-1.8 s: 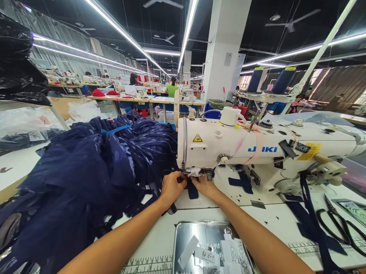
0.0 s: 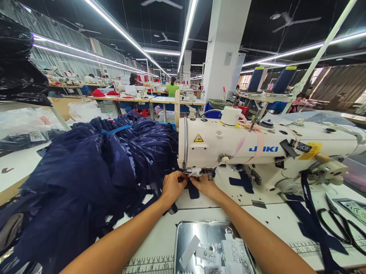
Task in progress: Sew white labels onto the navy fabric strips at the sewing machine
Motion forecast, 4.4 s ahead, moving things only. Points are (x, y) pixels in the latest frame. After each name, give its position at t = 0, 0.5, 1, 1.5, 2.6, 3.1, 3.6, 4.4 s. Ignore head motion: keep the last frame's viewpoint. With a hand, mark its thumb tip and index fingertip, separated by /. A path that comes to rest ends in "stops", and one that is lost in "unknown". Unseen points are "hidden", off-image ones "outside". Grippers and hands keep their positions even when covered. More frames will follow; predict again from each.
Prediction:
short navy fabric piece: (193, 190) (194, 190) (194, 191) (192, 192) (191, 183) (192, 183) (192, 182) (192, 186)
left hand: (184, 179)/(187, 180) (185, 179)/(187, 180) (184, 179)/(187, 179) (188, 187)/(191, 191) (179, 180)/(183, 180) (179, 176)/(181, 181) (175, 178)/(178, 181) (178, 173)/(184, 173)

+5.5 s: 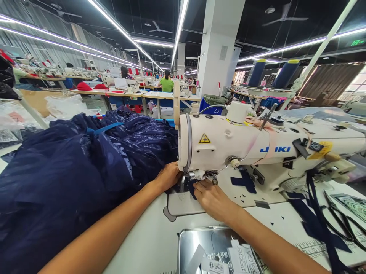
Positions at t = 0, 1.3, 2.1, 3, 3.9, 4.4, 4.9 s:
navy garment strap: (182, 180) (176, 187) hidden hidden hidden hidden hidden
navy garment strap: hidden hidden (158, 205) (170, 223) (196, 195) (192, 199) (188, 198)
white label: hidden hidden hidden (221, 270) (249, 266) (234, 266) (215, 231)
left hand: (178, 173)/(188, 171) (178, 174)/(184, 172) (149, 188)/(155, 185) (160, 212)/(170, 217) (194, 200)/(198, 198) (194, 200)/(195, 199) (195, 203)/(189, 207)
right hand: (203, 195)/(199, 199) (206, 181)/(202, 182) (206, 184)/(203, 187) (181, 195)/(176, 184) (253, 264)/(254, 271) outside (224, 227)/(222, 229)

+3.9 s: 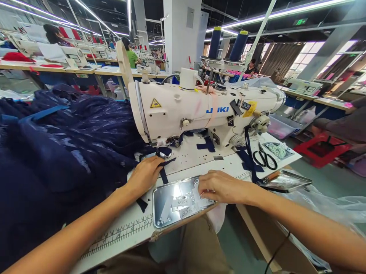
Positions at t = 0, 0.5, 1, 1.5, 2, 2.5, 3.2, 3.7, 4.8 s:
navy garment strap: (163, 164) (159, 167) (152, 165) (147, 167) (148, 166) (152, 167) (159, 165) stops
white label: (200, 196) (191, 200) (173, 181) (156, 165) (155, 162) (157, 164) hidden hidden hidden
short navy fabric piece: (204, 146) (204, 146) (204, 146) (204, 146) (204, 146) (204, 146) (199, 143) (168, 158) (166, 162)
left hand: (161, 167)/(165, 166) (160, 167)/(162, 167) (159, 167)/(155, 172) (161, 167)/(158, 171) (159, 164)/(155, 171) (158, 166)/(158, 170) (157, 168)/(155, 173) (153, 170)/(152, 176) (153, 170)/(154, 175)
right hand: (204, 194)/(204, 198) (199, 207)/(200, 207) (182, 177)/(180, 179) (161, 163)/(156, 164) (156, 160)/(162, 165) (159, 163)/(161, 166) (202, 148)/(199, 149) (177, 156)/(174, 154) (163, 164)/(164, 168)

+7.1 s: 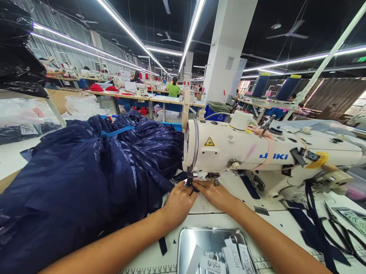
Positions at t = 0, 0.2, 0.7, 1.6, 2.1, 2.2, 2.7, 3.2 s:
navy garment strap: (192, 187) (193, 187) (184, 184) (183, 180) (183, 181) (182, 178) (183, 183) (184, 184)
left hand: (190, 195)/(191, 198) (190, 194)/(191, 197) (178, 196)/(187, 194) (180, 194)/(190, 191) (180, 186)/(183, 186) (179, 185)/(180, 187) (181, 184)/(184, 180) (181, 183)/(184, 180)
right hand: (204, 189)/(193, 184) (203, 188)/(192, 182) (196, 201)/(192, 189) (193, 203)/(190, 188) (195, 191)/(193, 181) (194, 191)/(195, 181) (207, 195)/(202, 199) (204, 196)/(202, 202)

